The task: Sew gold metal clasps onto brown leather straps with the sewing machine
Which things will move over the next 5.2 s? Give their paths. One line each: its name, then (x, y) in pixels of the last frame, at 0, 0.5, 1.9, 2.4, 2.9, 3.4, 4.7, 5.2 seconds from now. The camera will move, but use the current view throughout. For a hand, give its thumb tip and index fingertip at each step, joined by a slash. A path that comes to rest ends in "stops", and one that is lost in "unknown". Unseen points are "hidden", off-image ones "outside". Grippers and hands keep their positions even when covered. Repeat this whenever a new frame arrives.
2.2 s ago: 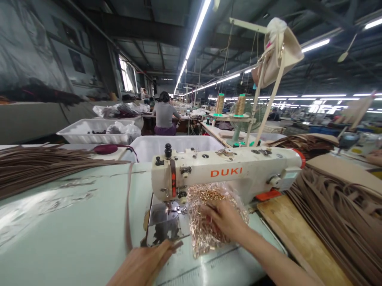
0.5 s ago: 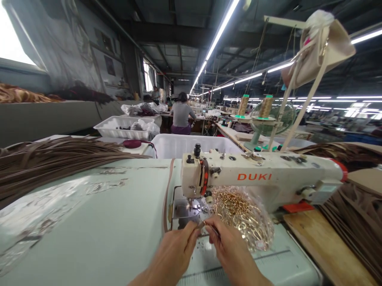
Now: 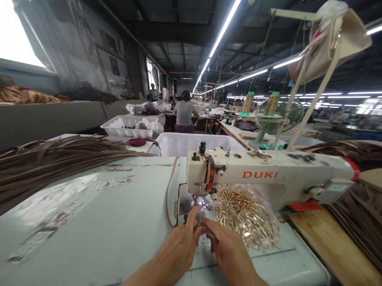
brown leather strap: (167, 199) (166, 199) (174, 182) (176, 181) hidden hidden hidden hidden
gold metal clasp: (202, 223) (206, 230) (199, 223) (198, 225) (196, 220) (196, 221) (195, 211) (192, 212)
left hand: (199, 229)/(204, 213) (205, 235)/(202, 237) (191, 214)/(191, 215) (190, 221)/(195, 220) (192, 209)/(195, 209) (193, 208)/(196, 208) (191, 208)/(197, 205) (192, 200)/(193, 204)
right hand: (215, 237)/(201, 221) (216, 235)/(209, 242) (199, 218)/(193, 217) (199, 218)/(194, 221) (202, 214)/(196, 212) (205, 212)/(198, 210) (206, 203)/(205, 204) (208, 205)/(201, 205)

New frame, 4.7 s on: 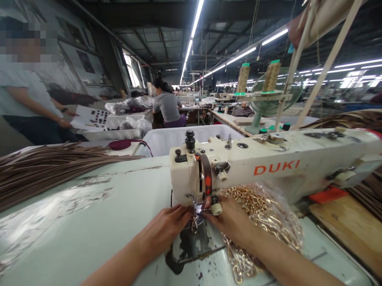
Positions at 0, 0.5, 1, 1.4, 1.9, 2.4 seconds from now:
left hand: (188, 222)/(196, 215) (188, 210)/(191, 215) (189, 213)/(188, 215) stops
right hand: (208, 211)/(206, 212) (210, 214)/(201, 213) (207, 232)/(196, 231) (207, 229)/(196, 234) (210, 227)/(193, 229) (211, 231)/(196, 231)

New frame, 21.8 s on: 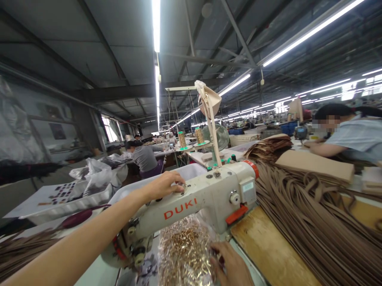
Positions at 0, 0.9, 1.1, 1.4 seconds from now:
right hand: (216, 258)/(210, 252) (203, 212)/(202, 211) (195, 197)/(193, 192) (187, 192)/(188, 194)

